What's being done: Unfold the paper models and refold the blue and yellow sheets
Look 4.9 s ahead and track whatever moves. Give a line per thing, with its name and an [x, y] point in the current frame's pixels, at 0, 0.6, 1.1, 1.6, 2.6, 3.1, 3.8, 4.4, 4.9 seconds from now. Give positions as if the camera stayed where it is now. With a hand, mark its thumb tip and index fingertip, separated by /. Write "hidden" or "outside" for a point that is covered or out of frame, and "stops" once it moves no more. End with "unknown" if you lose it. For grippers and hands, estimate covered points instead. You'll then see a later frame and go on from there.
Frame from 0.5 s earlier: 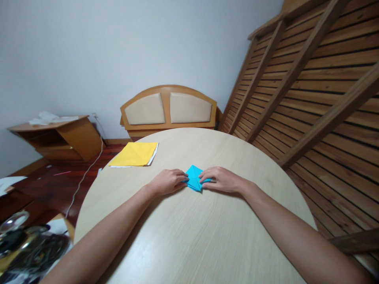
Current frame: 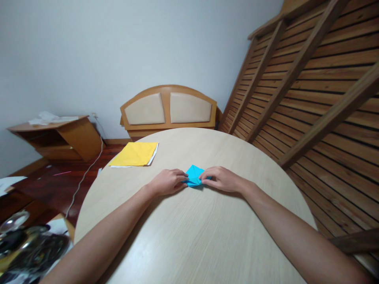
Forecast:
left hand: [186, 185]/[189, 182] [184, 181]/[187, 182] [185, 178]/[185, 181] [185, 175]/[187, 175] [180, 171]/[188, 170] [178, 173]/[190, 172] [184, 172]/[188, 172] [187, 174]/[187, 173] [190, 178]/[192, 178]
right hand: [202, 183]/[199, 184] [202, 179]/[200, 180] [201, 185]/[194, 178] [202, 175]/[199, 176] [209, 168]/[206, 167] [210, 169]/[205, 170] [210, 175]/[202, 173] [199, 174]/[197, 175] [195, 177]/[194, 178]

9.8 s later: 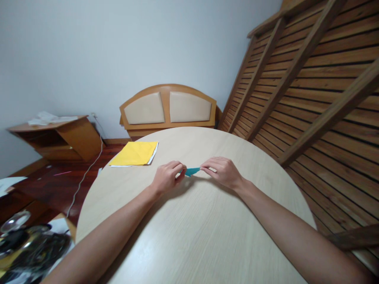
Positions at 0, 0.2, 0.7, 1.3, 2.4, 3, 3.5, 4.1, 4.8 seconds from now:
blue folded paper: [191, 171] [190, 171] [195, 164] [191, 166] [201, 180] [200, 176] [193, 164] stops
left hand: [182, 171]/[186, 172] [183, 169]/[185, 170] [190, 166]/[187, 168] [191, 170]/[187, 173] [198, 182]/[195, 186] [198, 176]/[194, 182] [194, 167]/[189, 172] [194, 166]/[189, 169] [195, 168]/[195, 161]
right hand: [201, 168]/[201, 170] [203, 165]/[203, 166] [196, 169]/[196, 163] [200, 169]/[197, 162] [198, 168]/[197, 162] [199, 162]/[198, 158] [199, 164]/[199, 164] [197, 168]/[199, 167] [194, 170]/[193, 165]

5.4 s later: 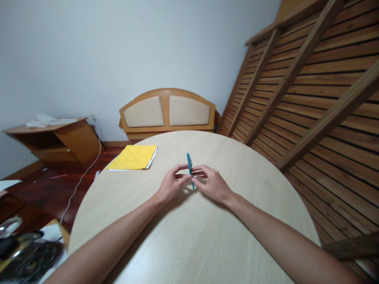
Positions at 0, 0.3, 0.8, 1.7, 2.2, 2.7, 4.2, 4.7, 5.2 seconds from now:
blue folded paper: [191, 169] [191, 169] [191, 169] [190, 169] [188, 170] [188, 172] [194, 175] [194, 175] [194, 178]
left hand: [193, 175]/[192, 166] [193, 176]/[192, 167] [194, 176]/[192, 167] [194, 175]/[191, 161] [192, 176]/[190, 161] [190, 178]/[189, 160] [189, 184]/[194, 165] [190, 182]/[194, 169] [192, 177]/[190, 170]
right hand: [192, 180]/[190, 173] [191, 181]/[190, 172] [192, 180]/[190, 172] [193, 180]/[190, 167] [194, 180]/[189, 168] [195, 180]/[188, 166] [203, 171]/[193, 169] [197, 173]/[194, 171] [197, 176]/[195, 165]

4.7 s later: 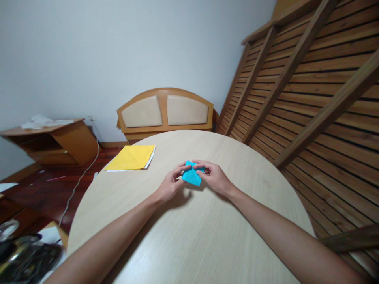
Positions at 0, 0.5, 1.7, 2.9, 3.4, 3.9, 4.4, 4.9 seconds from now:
blue folded paper: [192, 174] [193, 177] [193, 176] [198, 188] [191, 172] [190, 178] [193, 184] [195, 189]
left hand: [189, 181]/[193, 167] [191, 175]/[188, 169] [191, 178]/[187, 179] [197, 183]/[189, 191] [192, 174]/[190, 178] [193, 179]/[186, 181] [195, 182]/[189, 188] [197, 187]/[190, 191]
right hand: [195, 171]/[192, 169] [195, 174]/[193, 163] [195, 174]/[195, 171] [193, 175]/[192, 179] [191, 178]/[190, 174] [193, 179]/[199, 184] [194, 184]/[203, 187] [193, 180]/[196, 183]

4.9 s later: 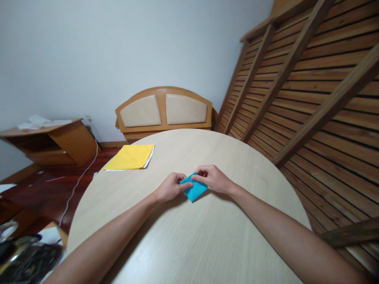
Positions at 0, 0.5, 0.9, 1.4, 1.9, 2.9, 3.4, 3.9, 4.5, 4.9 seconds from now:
blue folded paper: [194, 187] [193, 186] [193, 184] [192, 171] stops
left hand: [195, 184]/[188, 189] [194, 180]/[189, 186] [195, 180]/[190, 182] [186, 171]/[184, 168] [183, 171]/[180, 169] [185, 173]/[181, 171] [185, 171]/[183, 172] [186, 169]/[183, 171] [185, 173]/[182, 172] [185, 174]/[184, 169]
right hand: [191, 178]/[194, 181] [193, 171]/[196, 181] [191, 175]/[189, 176] [194, 171]/[196, 175] [196, 169]/[196, 175] [196, 169]/[197, 164] [198, 171]/[198, 170] [199, 171]/[197, 173] [196, 173]/[194, 174] [197, 173]/[194, 169]

